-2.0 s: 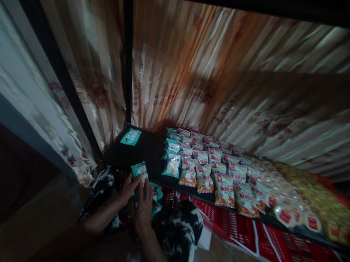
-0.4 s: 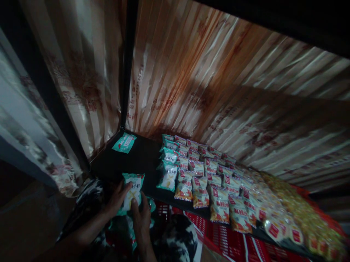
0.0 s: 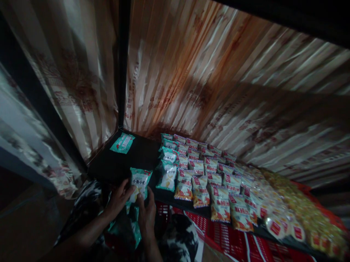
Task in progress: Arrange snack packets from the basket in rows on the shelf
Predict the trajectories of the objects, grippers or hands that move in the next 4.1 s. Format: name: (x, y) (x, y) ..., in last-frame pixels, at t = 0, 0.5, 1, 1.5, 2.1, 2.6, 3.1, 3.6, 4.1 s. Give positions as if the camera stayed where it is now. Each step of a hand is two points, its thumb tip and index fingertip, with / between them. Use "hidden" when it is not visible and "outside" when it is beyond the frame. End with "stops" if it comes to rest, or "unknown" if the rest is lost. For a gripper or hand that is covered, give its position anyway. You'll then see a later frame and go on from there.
teal and white snack packet: (139, 184) (138, 178) (139, 177) (143, 168) (143, 164) (145, 159) (148, 153) (148, 150) (149, 147)
left hand: (134, 185)/(132, 180) (135, 179)/(132, 173) (136, 175)/(133, 171) (139, 171)/(136, 165) (139, 165)/(137, 162) (141, 159)/(139, 156) (144, 157)/(143, 153) (145, 155)/(142, 151) (145, 150)/(143, 148)
right hand: (142, 195)/(146, 187) (141, 189)/(147, 180) (142, 185)/(146, 179) (145, 180)/(147, 172) (146, 174)/(149, 167) (145, 170)/(152, 162) (147, 164)/(154, 156) (148, 160)/(155, 153) (148, 158)/(151, 151)

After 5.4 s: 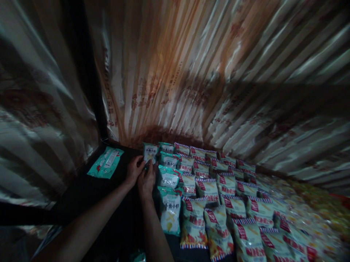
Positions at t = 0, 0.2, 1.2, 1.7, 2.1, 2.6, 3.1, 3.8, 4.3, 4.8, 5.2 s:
left hand: (144, 162)/(143, 158) (143, 162)/(144, 158) (144, 163)/(145, 159) (143, 163)/(144, 158) (140, 166)/(144, 162) (129, 197)/(138, 195) (117, 241)/(130, 236) outside outside outside/(106, 256) outside
right hand: (146, 171)/(150, 161) (147, 171)/(150, 160) (147, 169)/(150, 160) (147, 171)/(149, 161) (142, 181)/(143, 169) (133, 216)/(131, 198) outside/(118, 245) outside outside outside/(134, 259) outside/(134, 258)

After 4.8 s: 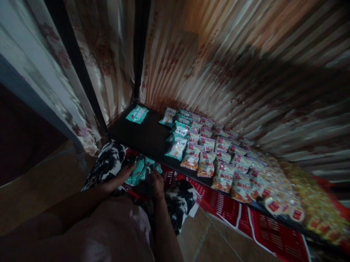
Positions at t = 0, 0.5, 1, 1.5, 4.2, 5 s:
teal and white snack packet: hidden (146, 171) (146, 172) (144, 174) (144, 168) (141, 166)
left hand: (135, 164)/(137, 164) (140, 174)/(141, 172) (134, 180)/(137, 178) (130, 183)/(134, 178) (139, 162)/(139, 164) (141, 177)/(143, 180)

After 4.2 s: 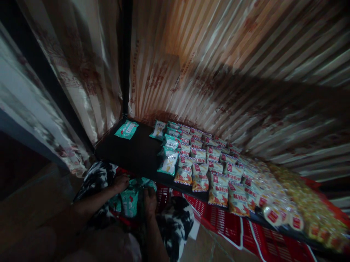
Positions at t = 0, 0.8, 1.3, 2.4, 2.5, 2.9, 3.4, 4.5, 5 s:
teal and white snack packet: (136, 187) (131, 187) (133, 197) (134, 179) (135, 179) (136, 178) (135, 176) (131, 173) (127, 170)
left hand: (129, 182)/(129, 184) (131, 200)/(133, 204) (129, 196)/(132, 192) (128, 185)/(129, 182) (129, 185)/(129, 183) (128, 181)/(130, 182) (128, 178)/(128, 178) stops

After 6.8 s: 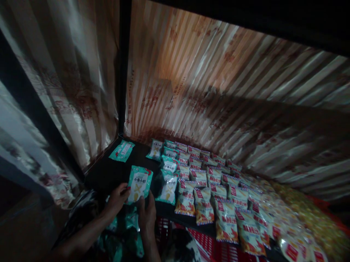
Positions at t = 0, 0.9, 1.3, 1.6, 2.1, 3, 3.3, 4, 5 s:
teal and white snack packet: (139, 183) (144, 165) (147, 160) (148, 156) (152, 155) stops
left hand: (132, 190)/(131, 187) (135, 172)/(135, 167) (139, 167)/(139, 162) (140, 164)/(140, 158) (145, 161)/(146, 155) (146, 161)/(148, 155) (147, 163)/(147, 156) (148, 164)/(149, 158) (147, 164)/(149, 158)
right hand: (144, 196)/(147, 189) (140, 188)/(144, 177) (141, 185)/(145, 174) (143, 180)/(147, 169) (146, 178)/(150, 167) stops

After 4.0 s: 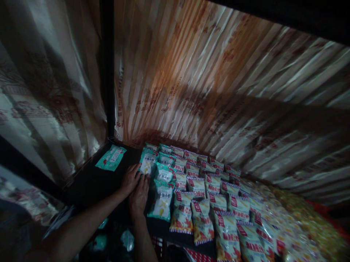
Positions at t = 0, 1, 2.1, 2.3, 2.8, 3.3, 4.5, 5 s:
teal and white snack packet: hidden hidden hidden hidden hidden hidden (117, 259) outside
left hand: (139, 172)/(142, 165) (138, 173)/(142, 166) (133, 177)/(139, 173) (130, 192)/(137, 190) (121, 248)/(133, 241) outside/(117, 261) (114, 251)/(117, 247) (109, 247)/(110, 254)
right hand: (138, 188)/(143, 175) (138, 187)/(141, 175) (138, 201)/(141, 186) (133, 208)/(135, 194) (128, 255)/(122, 239) (124, 261)/(119, 261) (123, 251)/(125, 237) (120, 261)/(117, 246)

